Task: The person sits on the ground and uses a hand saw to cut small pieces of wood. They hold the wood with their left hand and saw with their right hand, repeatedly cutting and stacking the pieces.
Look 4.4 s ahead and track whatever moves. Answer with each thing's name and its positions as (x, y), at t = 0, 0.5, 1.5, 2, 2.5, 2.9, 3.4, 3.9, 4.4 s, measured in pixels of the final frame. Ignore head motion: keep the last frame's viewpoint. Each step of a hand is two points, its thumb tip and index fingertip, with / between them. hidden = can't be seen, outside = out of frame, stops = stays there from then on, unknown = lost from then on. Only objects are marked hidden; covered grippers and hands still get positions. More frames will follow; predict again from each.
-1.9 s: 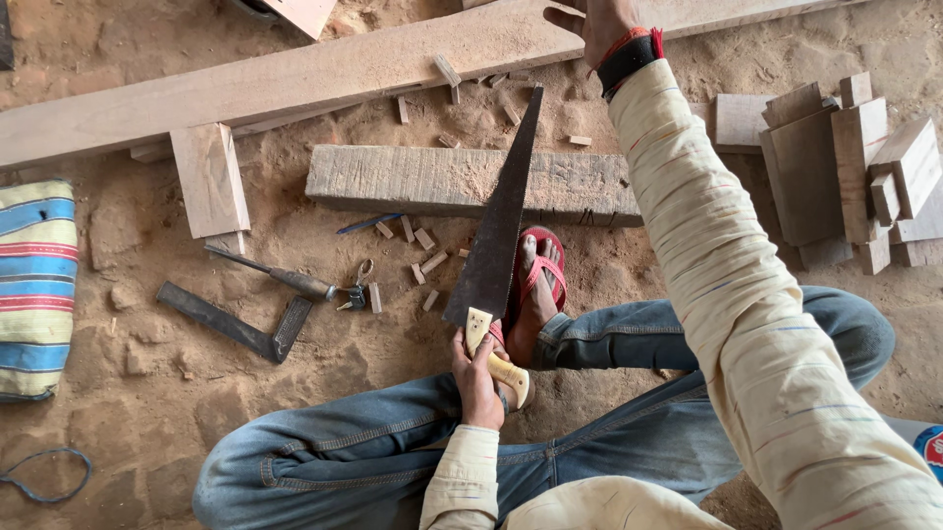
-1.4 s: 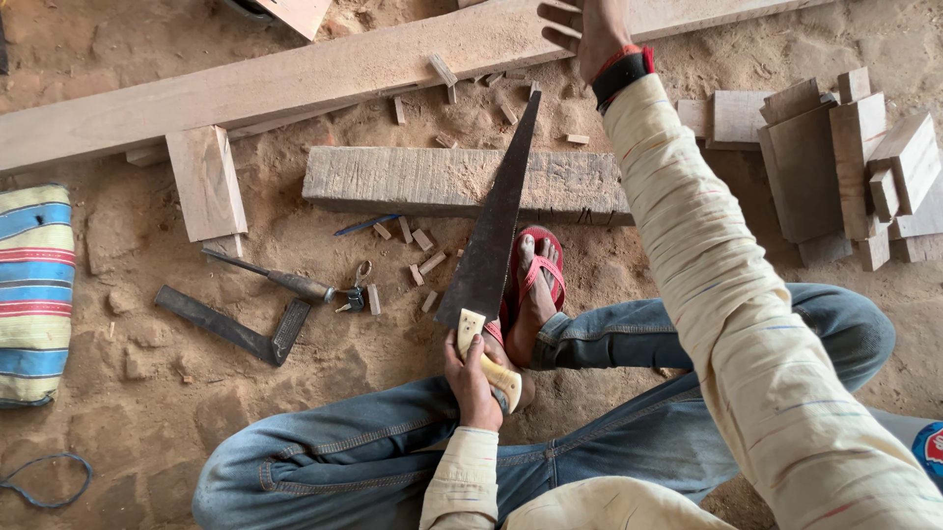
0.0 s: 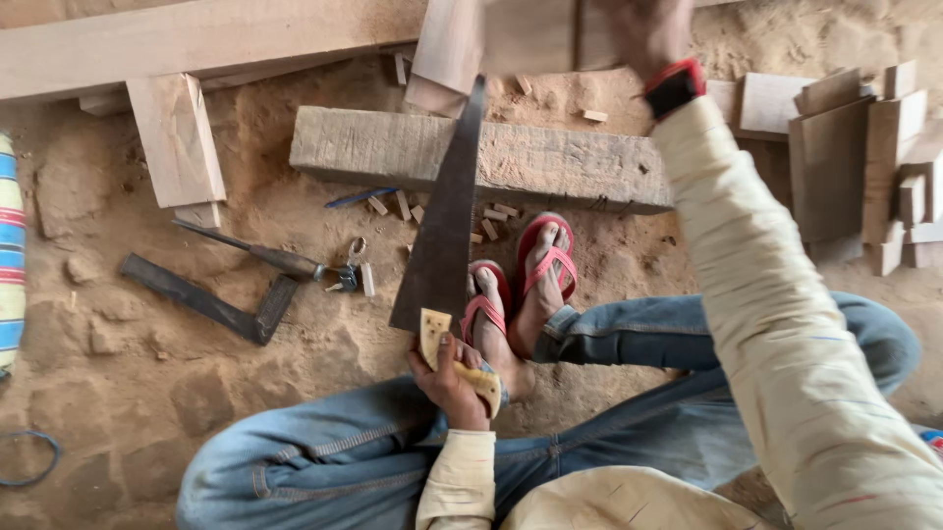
hand saw with cream handle: (442, 258) (462, 252) (448, 248) (501, 253) (511, 262) (511, 264) (556, 261) (567, 194) (559, 195)
short wooden board with tenon ends: (548, 32) (561, 89) (530, 149) (539, 162) (527, 181) (524, 182) (512, 172) stops
left hand: (452, 333)/(433, 324) (477, 338)/(441, 327) (468, 368)/(428, 357) (507, 366)/(472, 339) (532, 389)/(485, 352) (522, 378)/(489, 348) (554, 364)/(529, 314) (566, 279)/(544, 234) (561, 294)/(534, 252)
right hand: (586, 2)/outside (618, 55)/(615, 45) (567, 109)/(571, 93) (591, 120)/(565, 137) (563, 146)/(557, 148) (573, 158)/(565, 160) (570, 139)/(566, 139) (563, 141)/(563, 156) (559, 141)/(561, 160)

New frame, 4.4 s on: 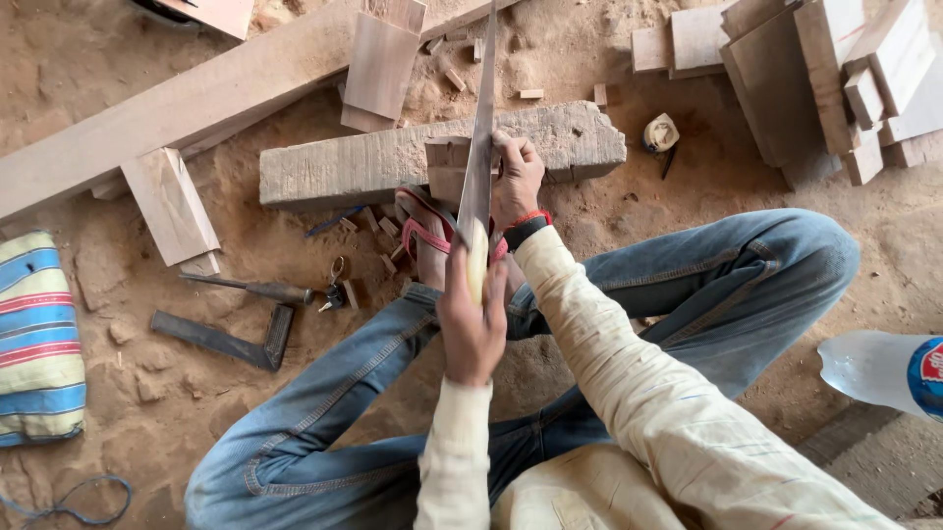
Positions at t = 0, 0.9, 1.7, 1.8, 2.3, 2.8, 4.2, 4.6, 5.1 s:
hand saw with cream handle: (477, 177) (473, 255) (478, 226) (473, 307) (485, 270) (472, 352) (477, 322) (478, 279) (490, 187)
left hand: (500, 268)/(469, 234) (500, 384)/(462, 343) (504, 332)/(474, 298) (500, 407)/(462, 373) (504, 350)/(478, 310) (498, 452)/(472, 413) (489, 406)/(479, 380) (497, 349)/(485, 324) (507, 213)/(486, 180)
right hand: (499, 126)/(505, 143) (508, 133)/(503, 137) (502, 134)/(505, 147) (505, 136)/(505, 148) (532, 95)/(518, 128) (538, 103)/(511, 134) (542, 100)/(507, 134) (545, 105)/(513, 142) (537, 99)/(506, 129)

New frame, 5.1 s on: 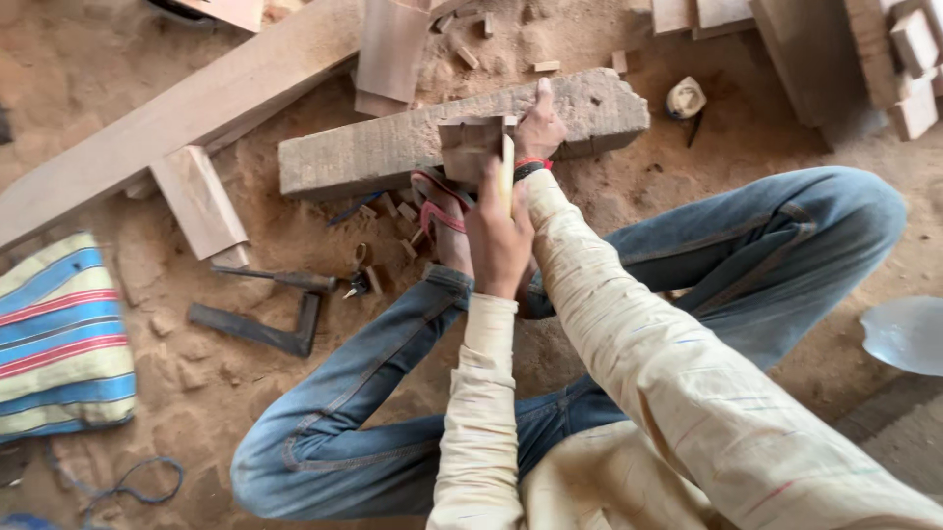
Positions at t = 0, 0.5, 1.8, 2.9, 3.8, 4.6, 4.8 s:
hand saw with cream handle: (507, 159) (501, 243) (500, 230) (493, 326) (505, 177) (502, 273) (503, 319)
left hand: (525, 185)/(502, 153) (519, 297)/(500, 264) (519, 281)/(505, 255) (513, 435)/(487, 410) (521, 218)/(507, 198) (522, 357)/(505, 330) (518, 428)/(495, 405)
right hand: (553, 67)/(522, 101) (556, 75)/(525, 105) (549, 70)/(531, 76) (567, 75)/(533, 92) (575, 73)/(537, 96) (579, 79)/(539, 100) (570, 77)/(530, 100)

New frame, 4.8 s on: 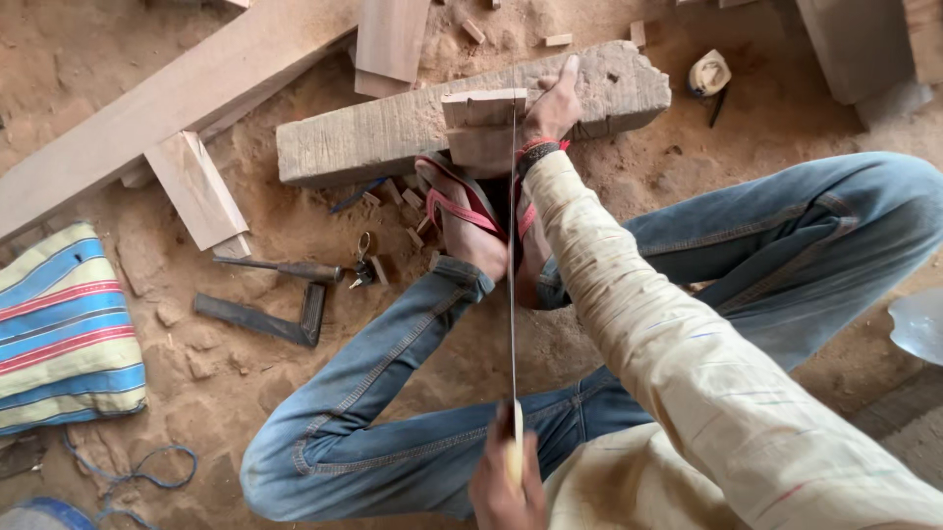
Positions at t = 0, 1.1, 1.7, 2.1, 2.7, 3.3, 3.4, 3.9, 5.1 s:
hand saw with cream handle: (513, 309) (517, 260) (497, 164) (423, 206) (444, 207) (439, 208) (444, 198) (450, 125) (451, 171)
short wooden board with tenon ends: (483, 128) (481, 129) (482, 128) (498, 119) stops
left hand: (529, 421)/(506, 397) (540, 342)/(515, 311) (520, 282)/(489, 254) (479, 319)/(442, 310) (493, 323)/(453, 306) (482, 314)/(433, 274) (485, 305)/(440, 262) (489, 209)/(451, 177) (488, 251)/(458, 217)
right hand: (583, 46)/(540, 72) (580, 46)/(542, 69) (564, 40)/(536, 57) (506, 68)/(511, 71) (509, 69)/(510, 65) (478, 88)/(479, 81) (477, 89)/(477, 84) (482, 96)/(477, 91) (484, 93)/(478, 91)

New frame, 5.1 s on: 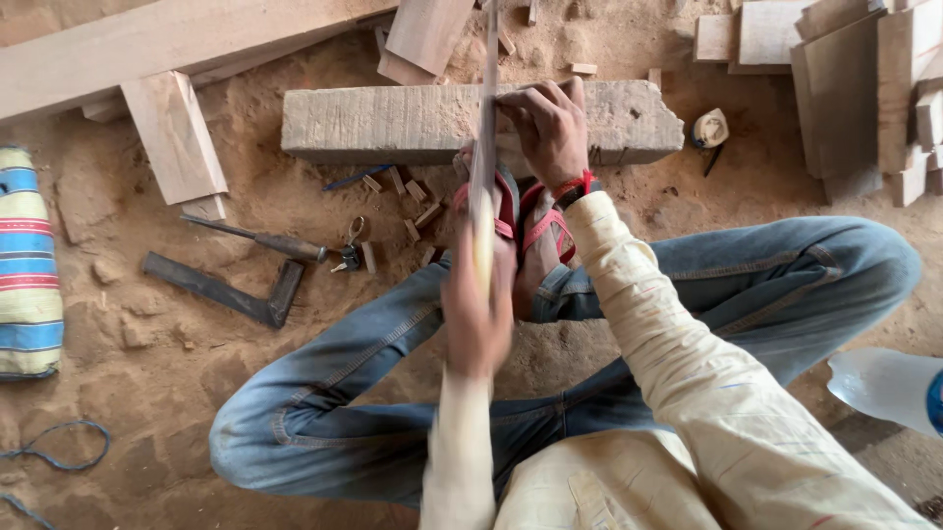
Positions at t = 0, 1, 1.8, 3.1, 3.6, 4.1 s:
hand saw with cream handle: (483, 169) (480, 249) (495, 130) (492, 121) (483, 260) (481, 307)
left hand: (507, 253)/(479, 216) (500, 346)/(478, 313) (516, 174)/(494, 134) (509, 174)/(488, 144) (507, 352)/(485, 320) (505, 420)/(476, 393)
right hand: (511, 103)/(505, 100) (508, 112)/(516, 105) (505, 109)/(520, 100) (504, 101)/(520, 89) (504, 109)/(525, 101) (508, 110)/(525, 101)

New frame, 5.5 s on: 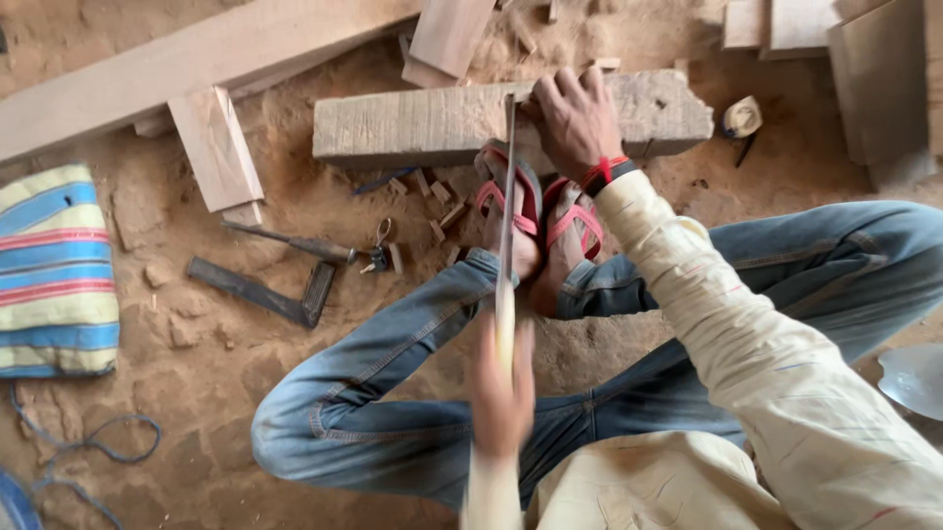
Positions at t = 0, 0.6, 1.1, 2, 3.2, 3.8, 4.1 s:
hand saw with cream handle: (507, 236) (508, 271) (510, 295) (474, 318) (475, 247) (515, 224) (520, 133)
short wooden board with tenon ends: (533, 127) (533, 127) (535, 128) (534, 120) (581, 97) (593, 100) (595, 101)
left hand: (527, 328)/(508, 298) (532, 364)/(511, 337) (535, 402)/(504, 374) (503, 433)/(474, 410) (512, 377)/(485, 358) (537, 332)/(512, 308) (537, 218)/(519, 195)
right hand: (531, 104)/(546, 94) (542, 112)/(547, 93) (527, 104)/(548, 95) (514, 125)/(538, 88) (539, 103)/(550, 60) (557, 106)/(535, 70) (555, 106)/(533, 78)

